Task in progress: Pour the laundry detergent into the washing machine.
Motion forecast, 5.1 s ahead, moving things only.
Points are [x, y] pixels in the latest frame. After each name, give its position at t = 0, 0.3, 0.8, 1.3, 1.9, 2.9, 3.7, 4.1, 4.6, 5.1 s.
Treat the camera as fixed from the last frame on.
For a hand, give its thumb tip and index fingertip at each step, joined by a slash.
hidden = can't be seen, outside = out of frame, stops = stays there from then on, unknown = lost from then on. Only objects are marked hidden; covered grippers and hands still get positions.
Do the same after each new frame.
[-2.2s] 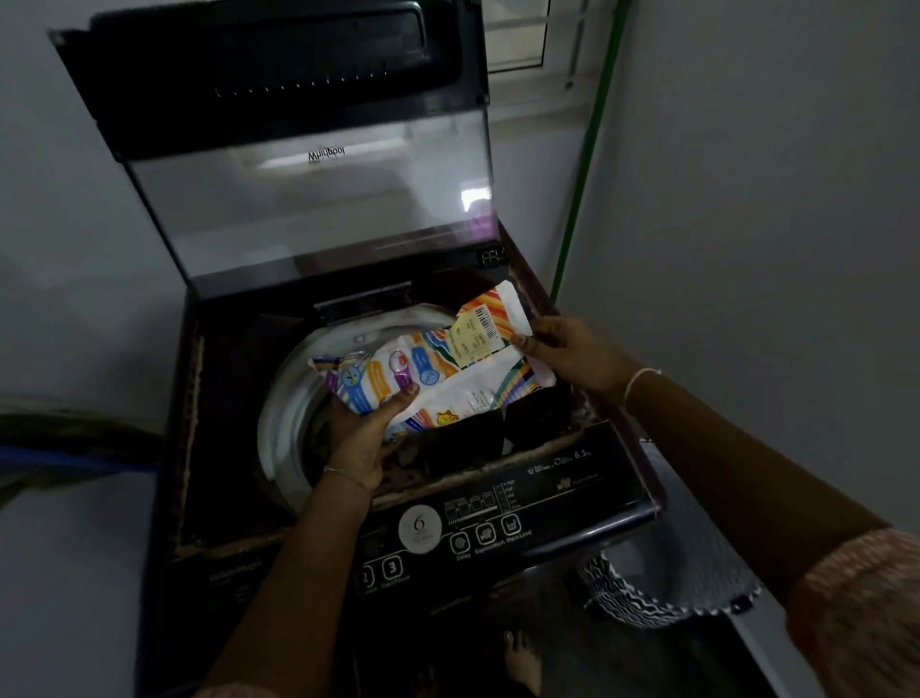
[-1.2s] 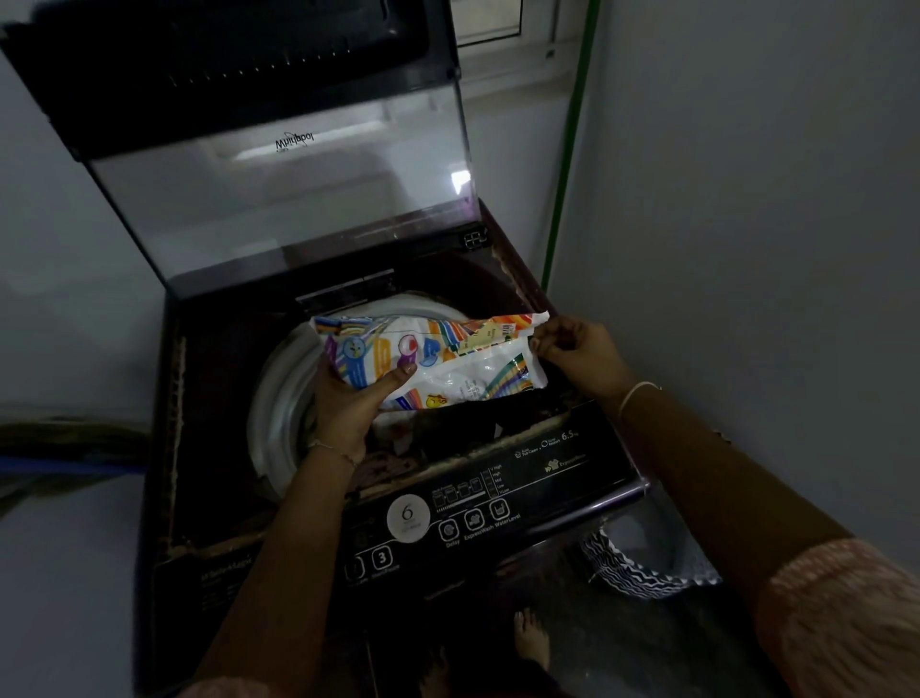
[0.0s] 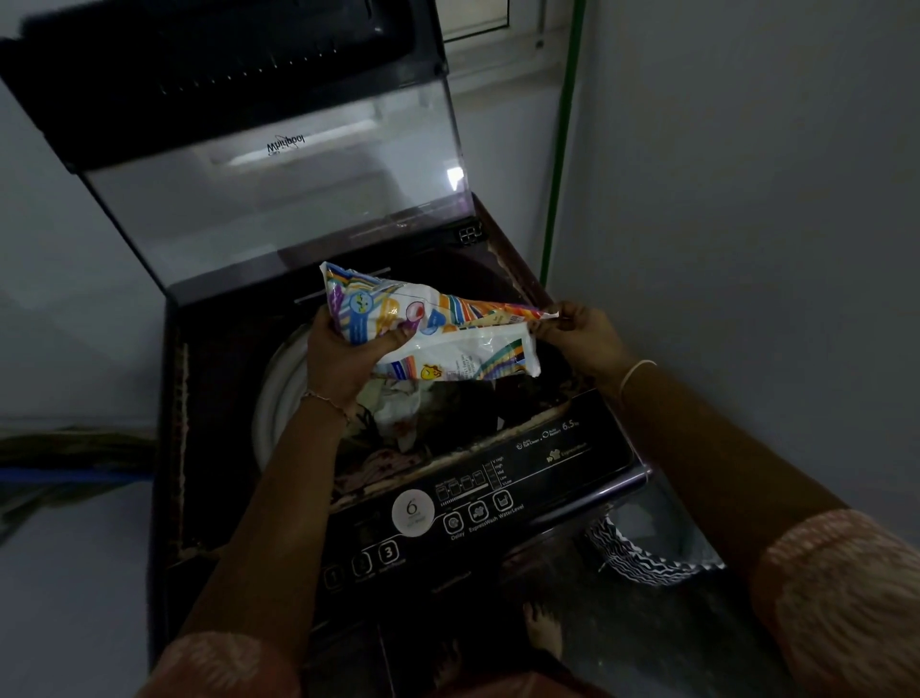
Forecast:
colorful detergent packet: [427, 331] [432, 320] [425, 319] [420, 330] [416, 329] [374, 306] [306, 292] [277, 282] [166, 333] outside
left hand: [404, 333]/[372, 307] [416, 320]/[376, 297] [410, 322]/[386, 299] [391, 333]/[384, 318] [387, 347]/[399, 352] [334, 337]/[387, 347] [254, 339]/[312, 332] [235, 322]/[302, 318] [74, 349]/[144, 369] outside
right hand: [531, 325]/[537, 321] [537, 314]/[540, 313] [530, 309]/[533, 308] [514, 295]/[512, 300] [486, 267]/[484, 268] [289, 163]/[338, 220] [212, 177]/[236, 202] [156, 138]/[166, 163] outside outside

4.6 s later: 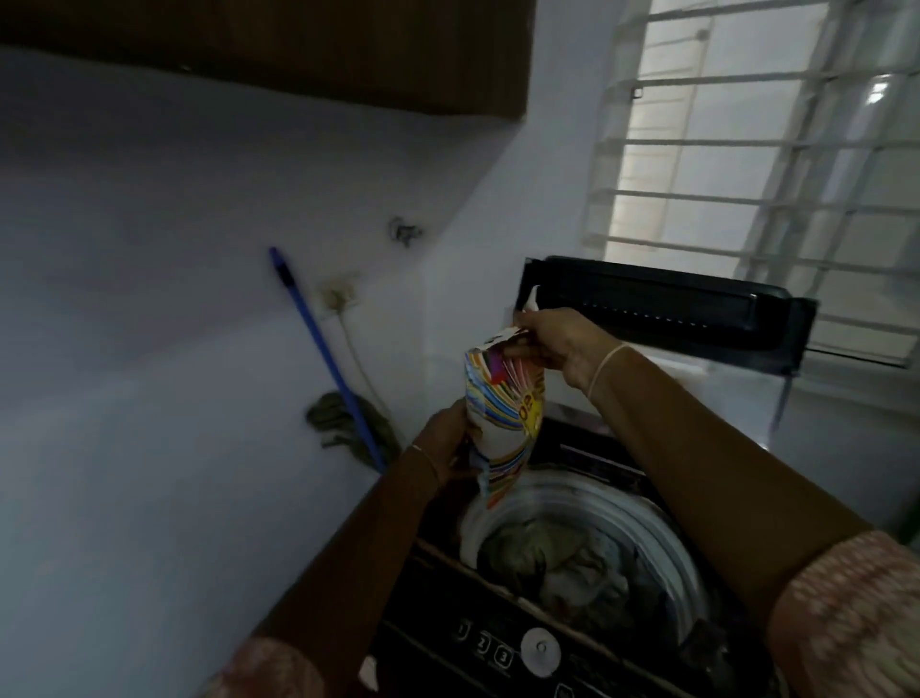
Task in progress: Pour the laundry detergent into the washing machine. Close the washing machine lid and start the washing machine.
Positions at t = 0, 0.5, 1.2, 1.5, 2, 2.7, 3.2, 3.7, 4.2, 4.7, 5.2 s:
colorful detergent packet: [505, 410] [321, 462] [201, 651] [226, 688] outside outside [244, 682] [255, 682] [255, 682] hidden hidden
left hand: [482, 392]/[497, 419] [320, 395]/[295, 366] [137, 585]/[157, 581] [189, 653]/[196, 650] outside [221, 694]/[229, 694] [216, 689]/outside [177, 610]/[164, 633] [168, 557]/[147, 568] [352, 460]/[356, 459] [567, 408]/[558, 394]
right hand: [513, 321]/[509, 331] [320, 362]/[309, 373] [182, 562]/[172, 589] [217, 644]/[217, 658] outside [235, 678]/[251, 683] [228, 662]/[232, 671] [213, 570]/[208, 583] [222, 511]/[227, 510] [387, 464]/[385, 451] [628, 408]/[619, 395]

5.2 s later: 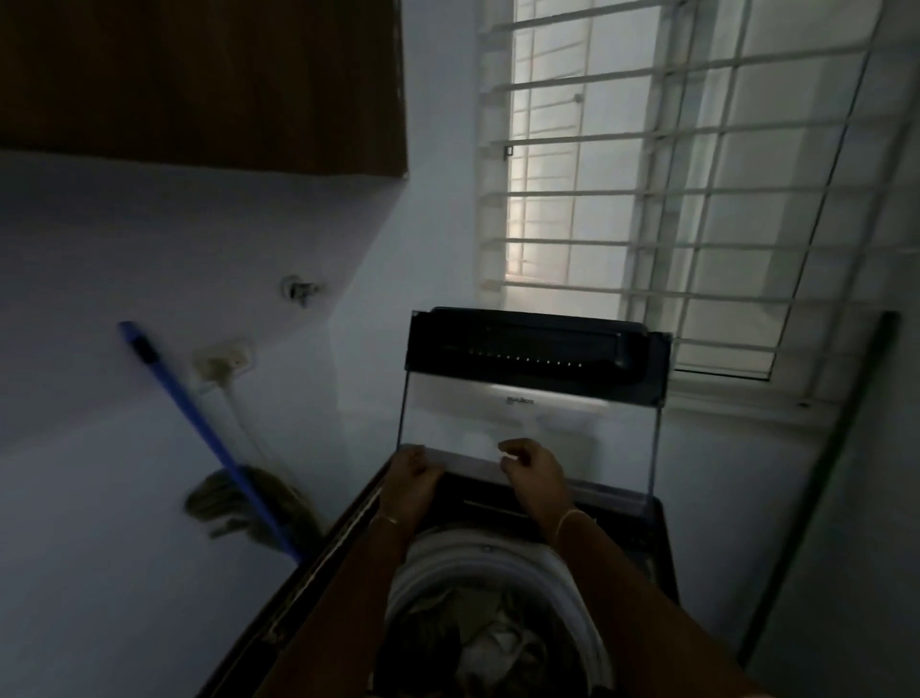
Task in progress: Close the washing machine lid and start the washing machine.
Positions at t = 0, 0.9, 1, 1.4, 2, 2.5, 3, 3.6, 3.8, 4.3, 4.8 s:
glass washing machine lid with black handle: [532, 404] [522, 397] [523, 398] [525, 401] [521, 401] [519, 407] [505, 441] [492, 516] [492, 540] [495, 571] [502, 581]
left hand: [443, 470]/[435, 454] [510, 335]/[505, 309] [512, 328]/[507, 304] [517, 327]/[510, 303] [512, 329]/[503, 301] [494, 329]/[489, 310] [472, 393]/[456, 395] [427, 576]/[436, 532] [419, 637]/[430, 564] [435, 643]/[421, 627] [432, 627]/[417, 635]
right hand: [503, 462]/[496, 449] [515, 340]/[544, 315] [518, 333]/[547, 311] [520, 336]/[550, 307] [514, 345]/[544, 305] [529, 338]/[536, 324] [488, 398]/[511, 402] [436, 577]/[460, 536] [424, 640]/[465, 575] [451, 646]/[471, 651] [461, 640]/[477, 652]

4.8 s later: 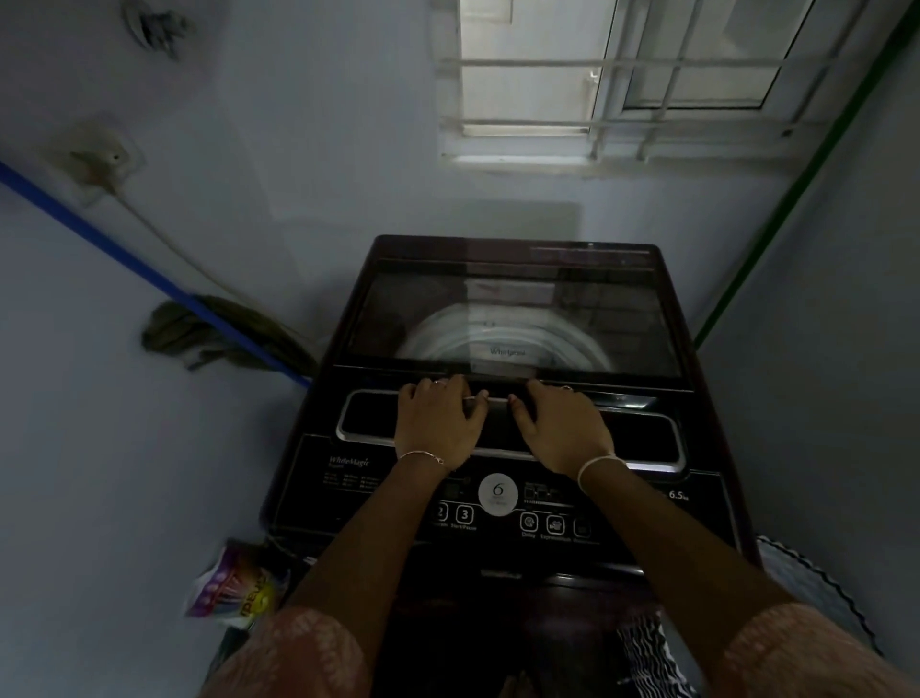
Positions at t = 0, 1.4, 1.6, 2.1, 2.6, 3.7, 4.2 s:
left hand: [480, 391]/[463, 402] [131, 212]/[105, 165] [122, 206]/[107, 151] [126, 214]/[115, 177] [180, 207]/[143, 161] [425, 365]/[405, 324] [438, 452]/[438, 420]
right hand: [513, 395]/[525, 402] [189, 217]/[187, 173] [185, 224]/[181, 186] [203, 231]/[200, 200] [232, 227]/[228, 197] [469, 348]/[466, 310] [563, 417]/[564, 391]

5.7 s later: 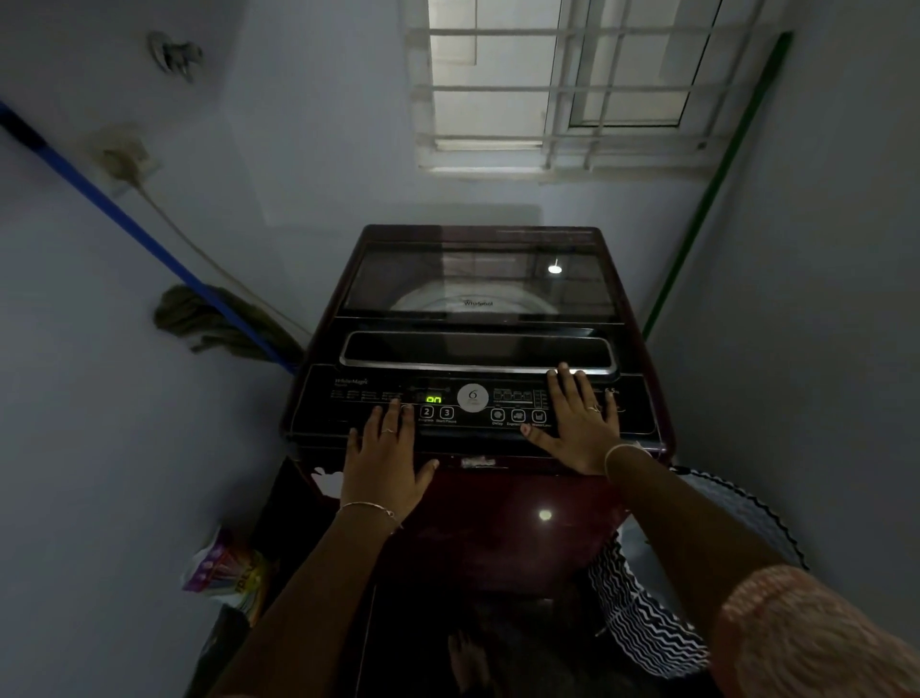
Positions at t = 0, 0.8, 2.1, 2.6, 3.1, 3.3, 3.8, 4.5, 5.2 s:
left hand: [438, 454]/[406, 400] [437, 467]/[424, 399] [440, 474]/[423, 400] [428, 463]/[424, 399] [430, 465]/[424, 398] [437, 480]/[439, 400] [440, 474]/[446, 401] [442, 485]/[446, 403] [431, 485]/[443, 403]
right hand: [523, 426]/[553, 368] [520, 428]/[552, 365] [522, 428]/[553, 365] [522, 428]/[553, 366] [522, 428]/[552, 365] [521, 429]/[552, 365] [523, 428]/[552, 365] [525, 428]/[552, 365] [545, 447]/[542, 399]

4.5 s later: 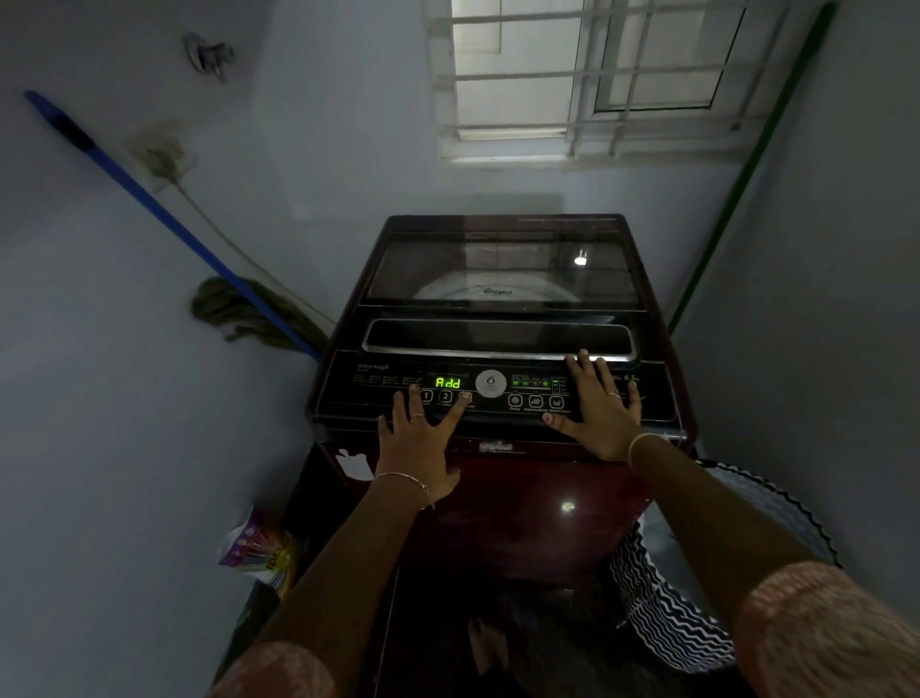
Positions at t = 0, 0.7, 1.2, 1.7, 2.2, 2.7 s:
right hand: [543, 413]/[572, 352] [562, 431]/[560, 384] [580, 443]/[562, 386] [572, 443]/[557, 393] [565, 463]/[561, 394] [560, 462]/[562, 394]

